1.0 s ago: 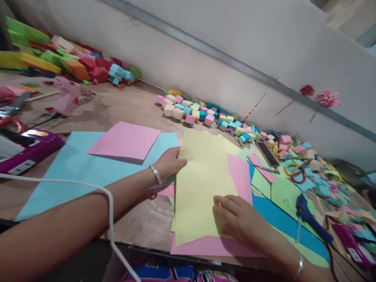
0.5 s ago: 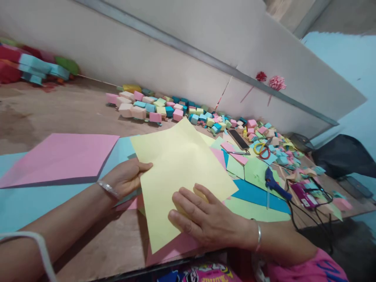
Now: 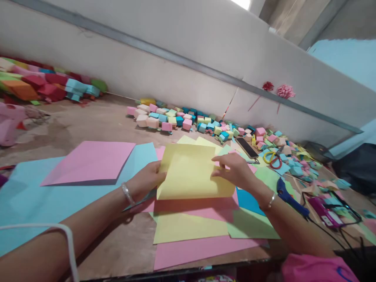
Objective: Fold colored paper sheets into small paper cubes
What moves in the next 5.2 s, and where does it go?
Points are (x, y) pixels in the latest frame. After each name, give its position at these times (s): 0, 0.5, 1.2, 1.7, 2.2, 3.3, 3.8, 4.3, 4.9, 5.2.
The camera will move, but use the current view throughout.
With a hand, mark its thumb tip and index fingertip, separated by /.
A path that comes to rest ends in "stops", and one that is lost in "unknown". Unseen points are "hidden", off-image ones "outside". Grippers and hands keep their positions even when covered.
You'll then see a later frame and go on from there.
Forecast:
yellow paper sheet: (194, 172) (189, 200) (189, 183) (189, 162) (191, 166) (193, 168) (197, 175) (196, 176) (199, 177) (202, 177)
right hand: (211, 173)/(212, 166) (214, 178)/(209, 176) (218, 180)/(214, 180) (216, 171)/(218, 177) (217, 173)/(223, 177) (221, 169)/(220, 172) (222, 167)/(223, 172) (221, 169)/(225, 175) (221, 170)/(222, 173) (221, 171)/(221, 173)

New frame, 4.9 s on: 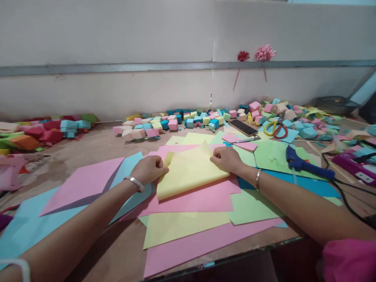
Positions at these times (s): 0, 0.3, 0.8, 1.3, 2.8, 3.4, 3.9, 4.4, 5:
yellow paper sheet: (191, 171) (193, 170) (198, 171) (198, 170) (198, 170) (198, 169) (196, 169) (199, 166) (192, 173)
left hand: (168, 169)/(159, 169) (173, 167)/(179, 166) (192, 180)/(192, 161) (192, 181)/(192, 161) (194, 187)/(193, 160) (195, 187)/(193, 160) (195, 187)/(193, 160) (207, 179)/(194, 162) (188, 196)/(184, 163)
right hand: (214, 158)/(216, 160) (214, 158)/(216, 160) (213, 157)/(211, 151) (208, 163)/(212, 161) (235, 181)/(227, 189) (222, 189)/(212, 187) (205, 185)/(214, 180) (215, 186)/(214, 183) (215, 187)/(216, 184)

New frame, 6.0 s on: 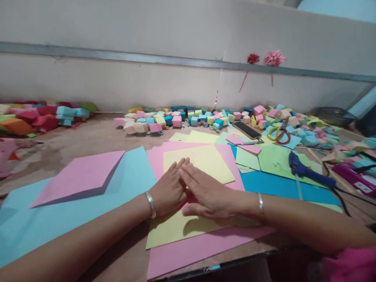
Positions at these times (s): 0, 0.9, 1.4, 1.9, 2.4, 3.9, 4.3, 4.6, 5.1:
yellow paper sheet: (201, 162) (197, 168) (195, 168) (194, 163) (193, 168) (195, 173) (197, 171) (201, 170) (200, 172)
left hand: (195, 190)/(195, 168) (197, 187)/(194, 167) (179, 185)/(183, 187) (176, 183)/(174, 190) (175, 190)/(177, 197) (177, 208)/(177, 219) (202, 209)/(203, 197) (198, 213)/(199, 202) (181, 218)/(173, 222)
right hand: (183, 210)/(181, 169) (220, 187)/(213, 184) (221, 176)/(222, 183) (218, 174)/(218, 180) (214, 173)/(223, 180) (216, 174)/(223, 182) (217, 174)/(222, 180) (216, 172)/(221, 178) (219, 174)/(221, 179)

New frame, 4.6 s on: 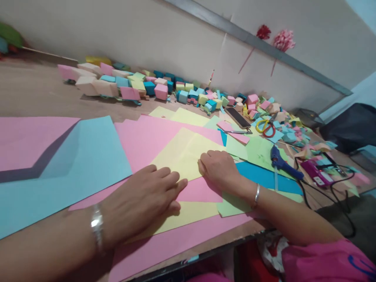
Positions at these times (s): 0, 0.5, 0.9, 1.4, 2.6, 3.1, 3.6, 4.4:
yellow paper sheet: (187, 157) (185, 160) (192, 151) (199, 151) (194, 151) (191, 148) (200, 132) (194, 135)
left hand: (179, 204)/(181, 192) (158, 216)/(146, 220) (197, 180)/(198, 180) (197, 180)/(198, 183) (193, 182)/(190, 184) (171, 169)/(173, 170) (174, 146)/(172, 141) (174, 149)/(169, 130)
right hand: (202, 161)/(206, 166) (205, 162)/(206, 168) (205, 158)/(208, 162) (213, 186)/(204, 182) (220, 174)/(216, 176) (215, 165)/(213, 169) (214, 147)/(208, 133) (204, 148)/(215, 119)

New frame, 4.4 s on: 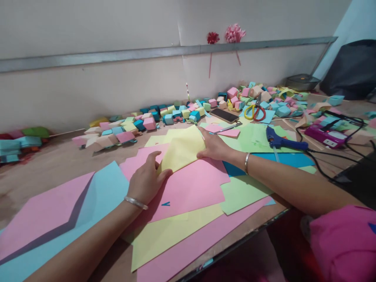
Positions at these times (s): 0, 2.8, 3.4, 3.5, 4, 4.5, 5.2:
yellow paper sheet: (183, 149) (186, 150) (175, 156) (175, 156) (170, 150) (173, 150) (175, 152)
slim craft knife: (228, 128) (220, 131) (209, 129) (207, 132) (205, 142) (205, 148) (203, 152)
left hand: (170, 168)/(161, 154) (176, 165)/(179, 152) (172, 169)/(161, 144) (171, 168)/(161, 142) (166, 159)/(158, 137) (165, 160)/(174, 150) (178, 173)/(186, 161)
right hand: (198, 157)/(198, 127) (223, 132)/(223, 125) (221, 131)/(212, 126) (217, 134)/(210, 130) (213, 142)/(208, 141) (214, 147)/(208, 147) (215, 148)/(205, 152)

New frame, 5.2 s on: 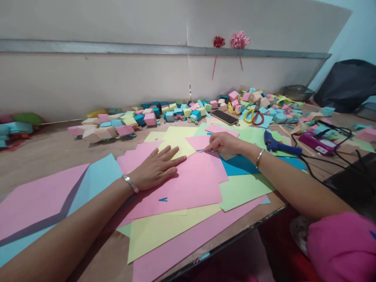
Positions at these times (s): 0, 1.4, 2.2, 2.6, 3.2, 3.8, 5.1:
slim craft knife: (203, 150) (195, 157) (193, 159) (194, 159) (191, 162) (189, 162) (199, 142)
right hand: (214, 147)/(205, 151) (210, 152)/(200, 157) (207, 156)/(198, 163) (210, 156)/(202, 161) (203, 162)/(195, 169) (204, 162)/(196, 168) (213, 144)/(200, 145)

